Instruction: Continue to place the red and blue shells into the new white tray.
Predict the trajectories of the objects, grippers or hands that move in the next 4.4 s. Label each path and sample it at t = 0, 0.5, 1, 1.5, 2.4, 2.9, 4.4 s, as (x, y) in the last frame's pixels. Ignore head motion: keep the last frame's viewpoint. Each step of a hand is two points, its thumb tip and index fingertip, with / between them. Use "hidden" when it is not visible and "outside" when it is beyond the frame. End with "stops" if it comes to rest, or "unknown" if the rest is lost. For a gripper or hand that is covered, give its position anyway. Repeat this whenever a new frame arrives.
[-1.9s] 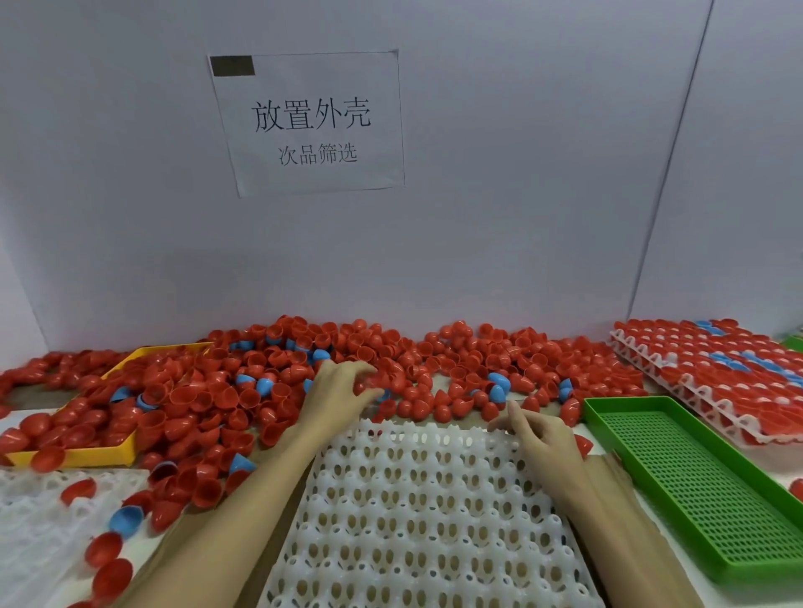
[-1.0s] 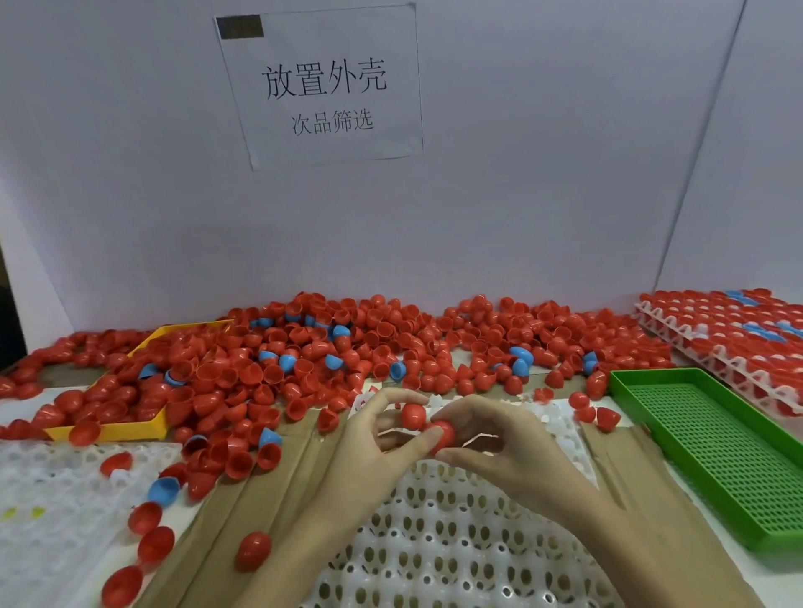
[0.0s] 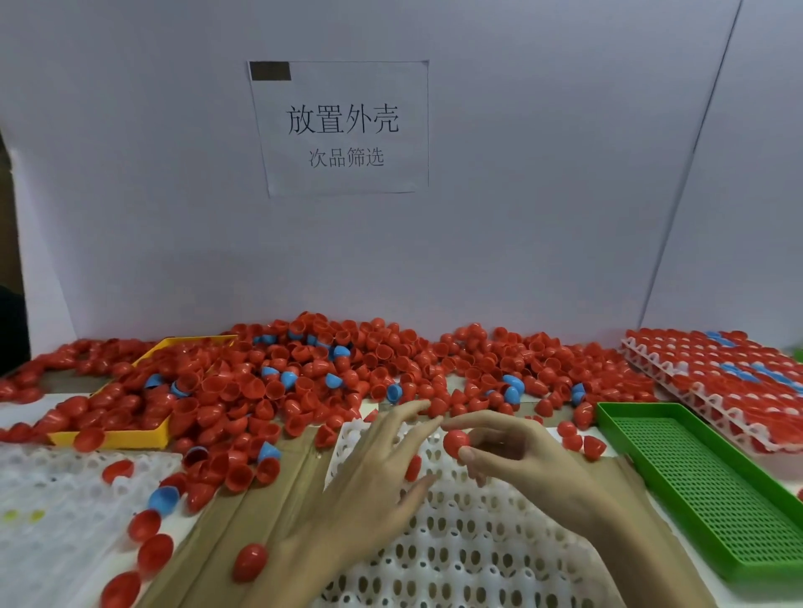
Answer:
white perforated tray: (452, 520) (452, 520) (452, 520) (452, 520) (452, 520) (457, 538) (478, 545)
red plastic shell: (413, 468) (413, 468) (373, 473) hidden hidden hidden hidden
red plastic shell: (455, 443) (409, 469) (409, 469) (389, 459) (354, 441) hidden (347, 449)
left hand: (440, 471)/(445, 410) (278, 393)/(271, 336) (396, 466)/(395, 460) (340, 422)/(341, 422) (343, 425)/(347, 403) (365, 417)/(372, 393) (347, 442)/(358, 434)
right hand: (457, 452)/(446, 427) (478, 426)/(459, 424) (477, 435)/(460, 443) (481, 447)/(465, 445) (479, 445)/(463, 443) (541, 427)/(532, 427) (492, 446)/(477, 439)

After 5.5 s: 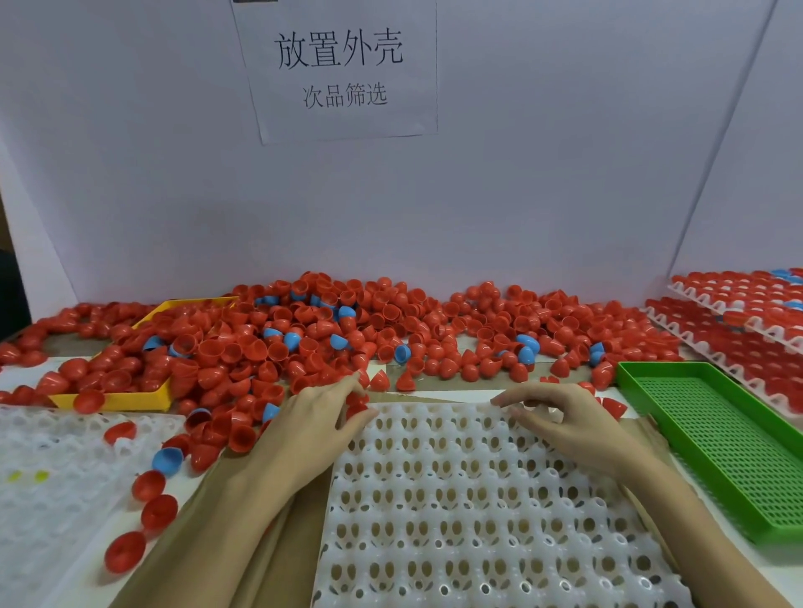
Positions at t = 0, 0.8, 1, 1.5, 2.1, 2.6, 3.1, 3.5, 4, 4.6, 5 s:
left hand: (376, 405)/(367, 391) (364, 396)/(369, 384) (362, 395)/(367, 391) (364, 401)/(361, 384) (411, 397)/(417, 375) (381, 377)/(367, 365) (326, 365)/(327, 343) (341, 381)/(347, 382) (334, 375)/(335, 366) (308, 363)/(315, 346) (332, 345)/(334, 340)
right hand: (513, 409)/(495, 402) (513, 408)/(496, 402) (514, 405)/(497, 400) (479, 358)/(448, 335) (453, 352)/(449, 379) (488, 348)/(464, 370) (531, 355)/(508, 365) (529, 361)/(507, 373) (525, 363)/(505, 375) stops

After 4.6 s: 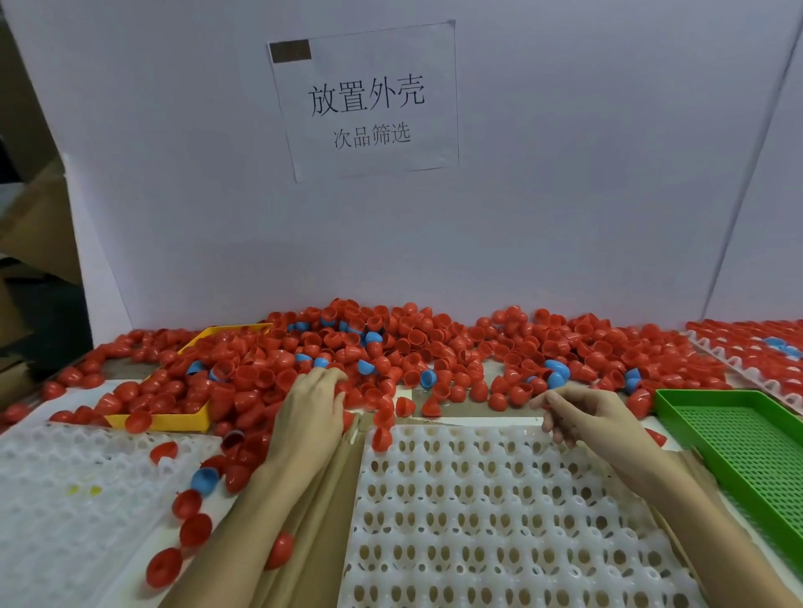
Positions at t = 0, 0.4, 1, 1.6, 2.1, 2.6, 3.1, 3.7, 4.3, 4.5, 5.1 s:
red plastic shell: hidden hidden hidden hidden hidden hidden hidden hidden (412, 409) (402, 401) (435, 433)
left hand: (335, 388)/(343, 372) (359, 371)/(361, 366) (404, 442)/(406, 440) (403, 428)/(418, 428) (390, 440)/(396, 431) (414, 438)/(420, 404) (442, 381)/(446, 386) (455, 375)/(458, 362) (434, 416)/(423, 393) (410, 403)/(392, 398) (434, 441)/(438, 434)

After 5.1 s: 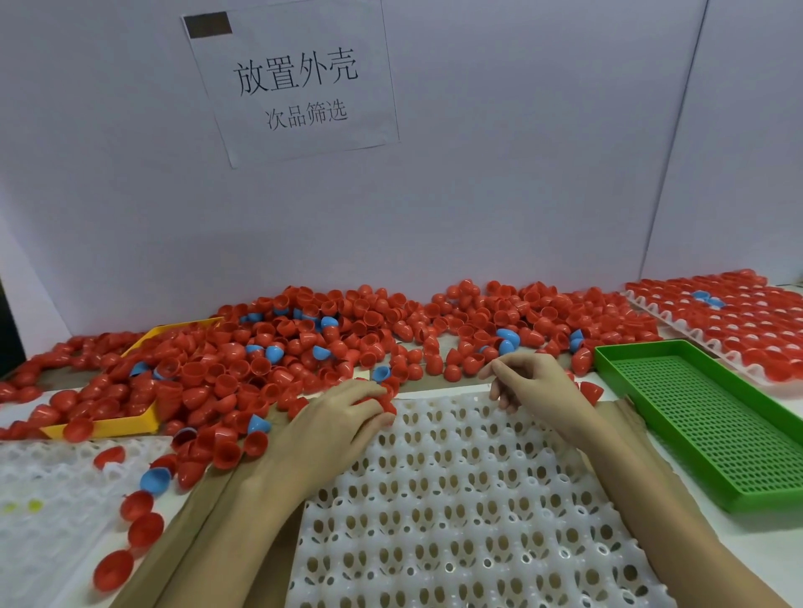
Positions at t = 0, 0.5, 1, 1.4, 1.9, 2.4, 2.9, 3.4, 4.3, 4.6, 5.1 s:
red plastic shell: hidden hidden hidden hidden (466, 354) (395, 391) (383, 396) (395, 399) (413, 404) stops
left hand: (385, 414)/(391, 408) (376, 411)/(380, 398) (397, 444)/(400, 399) (459, 359)/(461, 347) (474, 360)/(471, 346) (407, 386)/(408, 372) (406, 396)/(403, 392) (417, 402)/(429, 396) (303, 343)/(301, 318) (307, 350)/(305, 332) (290, 348)/(308, 323)
right hand: (494, 362)/(481, 376) (498, 363)/(484, 378) (517, 347)/(501, 359) (499, 357)/(491, 372) (498, 359)/(490, 373) (497, 361)/(488, 376) (495, 362)/(486, 377) (496, 365)/(486, 379) stops

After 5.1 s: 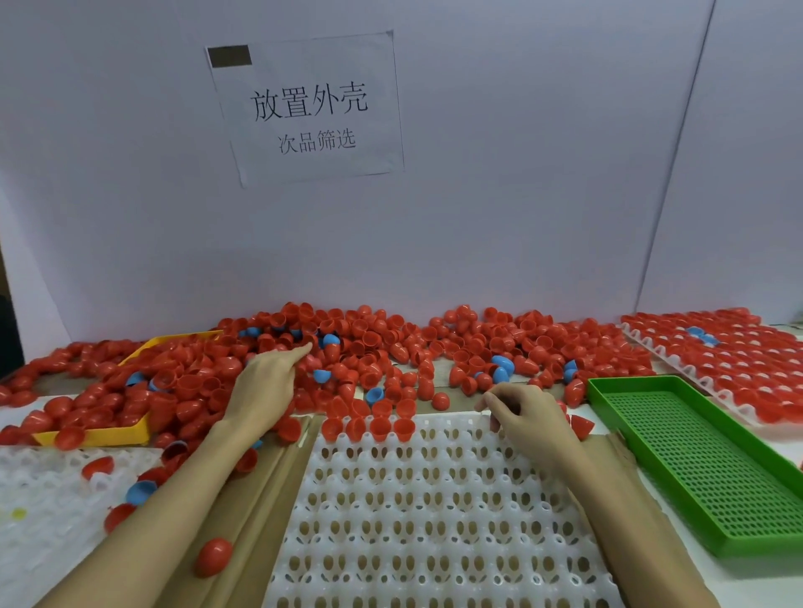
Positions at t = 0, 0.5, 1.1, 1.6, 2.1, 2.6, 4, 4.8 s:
left hand: (286, 366)/(305, 341) (285, 386)/(291, 368) (325, 368)/(333, 343) (339, 379)/(351, 376) (316, 399)/(353, 386) (364, 374)/(368, 345) (393, 415)/(400, 373) (304, 381)/(306, 351)
right hand: (487, 395)/(477, 408) (488, 394)/(478, 409) (486, 393)/(476, 409) (487, 395)/(477, 409) (487, 396)/(477, 409) (488, 394)/(478, 408) (432, 410)/(411, 384) (444, 397)/(430, 385)

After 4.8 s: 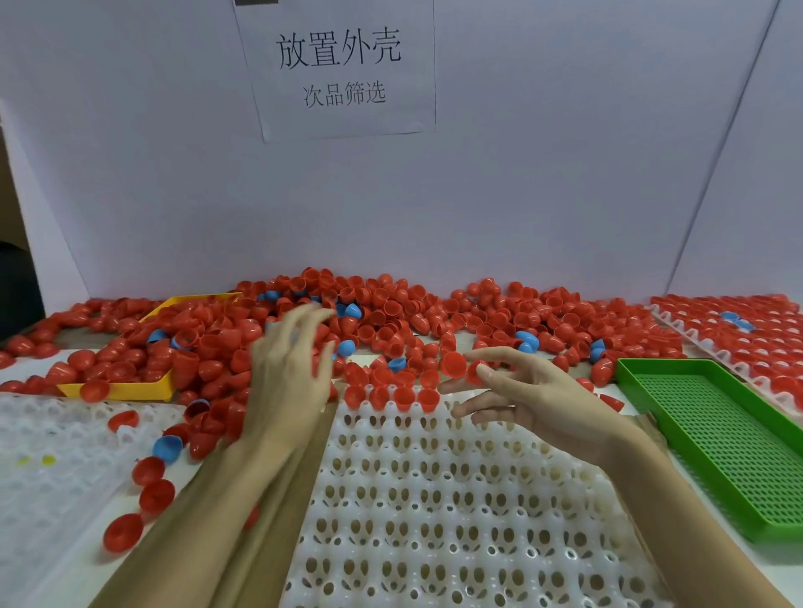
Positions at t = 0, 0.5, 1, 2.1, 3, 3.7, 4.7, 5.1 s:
red plastic shell: (454, 366) (457, 405) (455, 397) stops
left hand: (330, 346)/(332, 315) (442, 392)/(449, 385) (447, 396)/(464, 383) (425, 376)/(429, 362) (368, 369)/(364, 342) (319, 344)/(311, 316) (332, 354)/(335, 363) (334, 353)/(336, 362)
right hand: (477, 368)/(460, 357) (460, 416)/(442, 395) (479, 367)/(446, 375) (533, 354)/(511, 352) (490, 369)/(493, 363) (437, 344)/(420, 329) (485, 354)/(443, 343) (494, 352)/(459, 342)

